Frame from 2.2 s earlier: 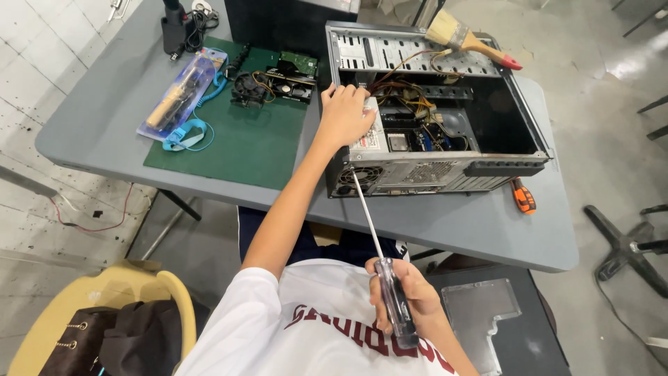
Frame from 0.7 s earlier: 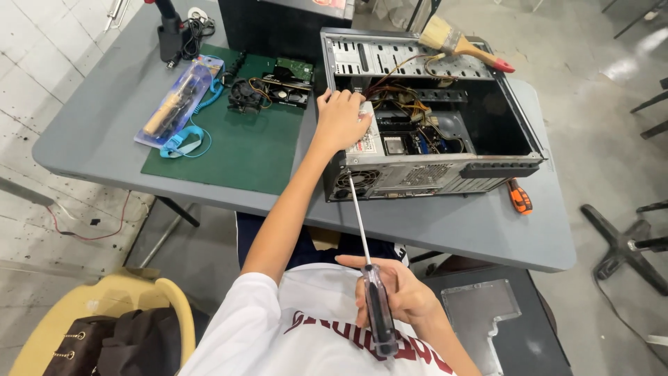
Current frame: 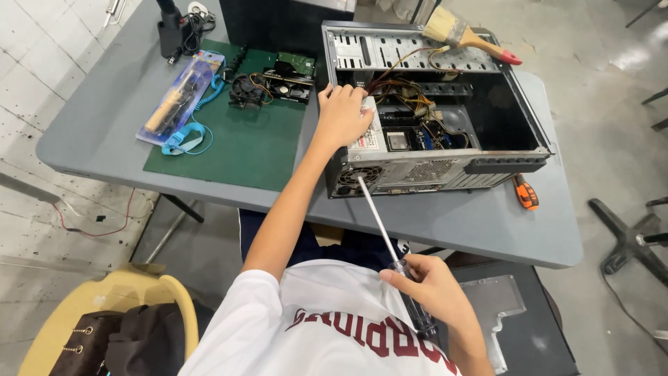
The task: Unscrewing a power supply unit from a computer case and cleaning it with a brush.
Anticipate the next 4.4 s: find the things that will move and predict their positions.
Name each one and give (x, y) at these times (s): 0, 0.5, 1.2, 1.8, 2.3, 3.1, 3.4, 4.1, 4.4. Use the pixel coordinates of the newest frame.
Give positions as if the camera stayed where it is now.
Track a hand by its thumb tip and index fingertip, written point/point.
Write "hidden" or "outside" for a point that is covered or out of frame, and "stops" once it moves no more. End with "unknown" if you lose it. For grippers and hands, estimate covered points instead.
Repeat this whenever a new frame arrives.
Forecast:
clear-handled screwdriver: (399, 266) (416, 229) (414, 201) stops
right hand: (383, 272)/(424, 279) (435, 239)/(433, 223) (376, 184)/(368, 192) (344, 164)/(340, 173) (349, 174)/(352, 177) (347, 165)/(336, 176) (348, 171)/(349, 175) (350, 166)/(342, 172) (346, 169)/(343, 173)

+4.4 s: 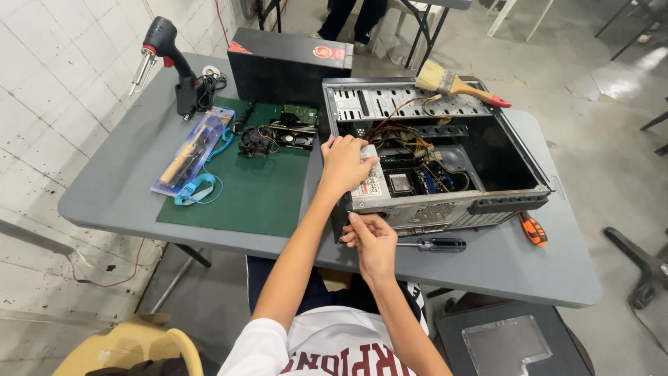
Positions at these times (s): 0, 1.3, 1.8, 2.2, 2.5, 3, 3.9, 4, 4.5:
right hand: (352, 215)/(350, 218) (348, 215)/(350, 217) (350, 222)/(356, 220) (357, 210)/(350, 220) (351, 213)/(351, 219) (354, 220)/(356, 219) (358, 210)/(350, 219) (356, 212)/(351, 219) (362, 221)/(364, 219)

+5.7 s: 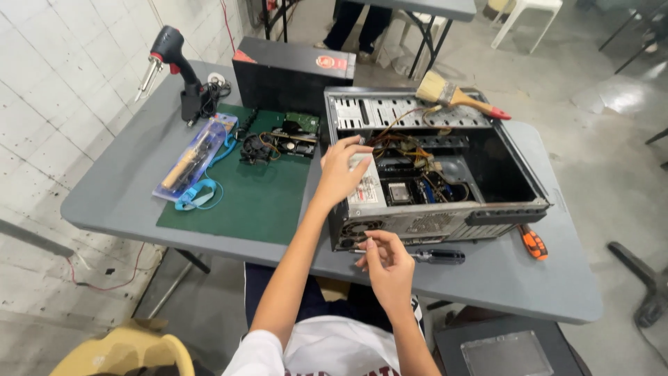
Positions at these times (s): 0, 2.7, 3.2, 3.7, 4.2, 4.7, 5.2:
clear-handled screwdriver: (420, 256) (420, 256) (420, 256) (420, 256) (420, 256) (413, 252) (448, 258)
left hand: (368, 157)/(372, 152) (302, 145)/(300, 146) (304, 144)/(301, 145) (305, 143)/(299, 140) (350, 179)/(351, 172) (401, 204)/(398, 194) (396, 217)/(404, 190)

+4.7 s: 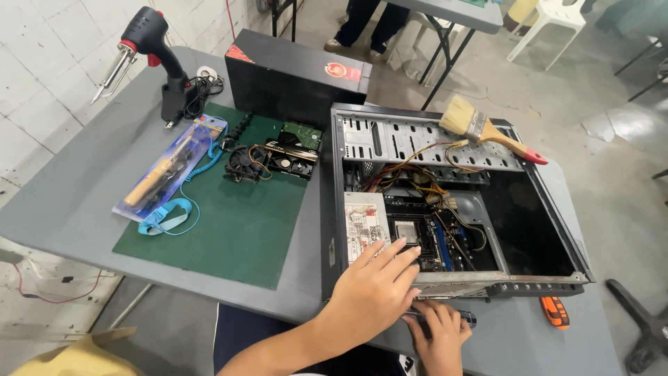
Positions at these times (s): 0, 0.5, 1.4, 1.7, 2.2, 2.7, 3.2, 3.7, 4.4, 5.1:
clear-handled screwdriver: (417, 315) (458, 326) (503, 336) (496, 336) (483, 338) (470, 346) (487, 346) stops
open computer case: (451, 204) (449, 206) (435, 216) (432, 218) (432, 221) (423, 223) (423, 215) (428, 223) stops
gray power supply unit: (366, 227) (366, 227) (366, 227) (366, 227) (366, 227) (366, 227) (366, 227) (366, 227) (338, 223) (354, 222)
left hand: (416, 286)/(413, 270) (406, 293)/(421, 264) (356, 279)/(377, 268) (348, 282)/(367, 268) (342, 281)/(358, 270) (340, 278)/(355, 268) (332, 281)/(332, 256) (310, 284)/(310, 232) (312, 279)/(299, 247) (308, 280)/(295, 252)
right hand: (405, 318)/(412, 304) (455, 331)/(446, 325) (512, 344)/(500, 334) (516, 355)/(502, 332) (515, 353)/(510, 336) (511, 351)/(513, 341) (522, 350)/(520, 339) (634, 353)/(645, 323) (344, 201)/(346, 184) (337, 212)/(339, 194)

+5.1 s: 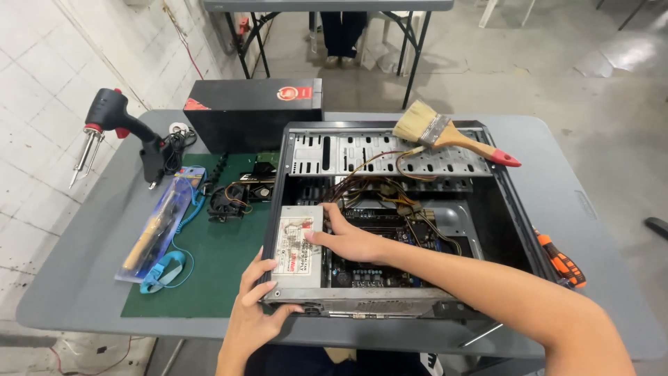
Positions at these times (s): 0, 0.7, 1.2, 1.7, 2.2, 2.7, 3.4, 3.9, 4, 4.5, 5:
gray power supply unit: (300, 245) (304, 240) (299, 241) (298, 247) (299, 245) (310, 237) (305, 230) (312, 227) (315, 224) (319, 208) (313, 209)
left hand: (300, 304)/(274, 281) (297, 292)/(273, 283) (300, 287)/(270, 286) (291, 314)/(261, 334) (305, 298)/(239, 298) (299, 276)/(254, 273) (315, 279)/(260, 276) (304, 298)/(253, 272) (296, 306)/(248, 275) (299, 308)/(237, 288) (315, 313)/(249, 308)
right hand: (308, 233)/(313, 213) (311, 237)/(317, 197) (314, 285)/(302, 203) (309, 249)/(317, 196) (314, 222)/(309, 204) (327, 219)/(321, 195) (322, 281)/(314, 194) (327, 241)/(326, 176) (332, 225)/(331, 165) (348, 204)/(341, 141) (364, 190)/(350, 131)

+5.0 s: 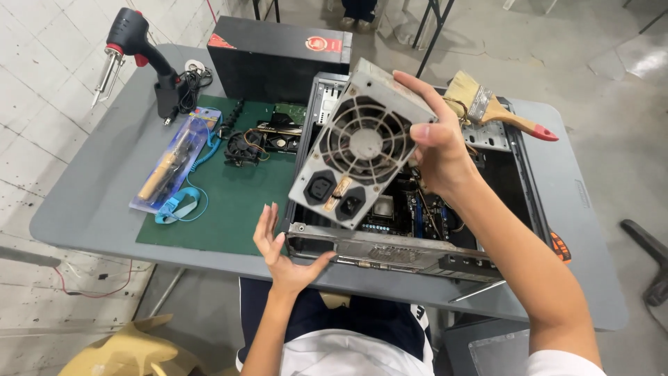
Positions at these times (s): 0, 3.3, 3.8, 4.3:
open computer case: (417, 186) (451, 164) (454, 159) (445, 150)
gray power supply unit: (362, 144) hidden hidden (591, 301)
left hand: (334, 250)/(281, 234) (423, 236)/(400, 215) (426, 223)/(401, 202) (411, 204)/(394, 184)

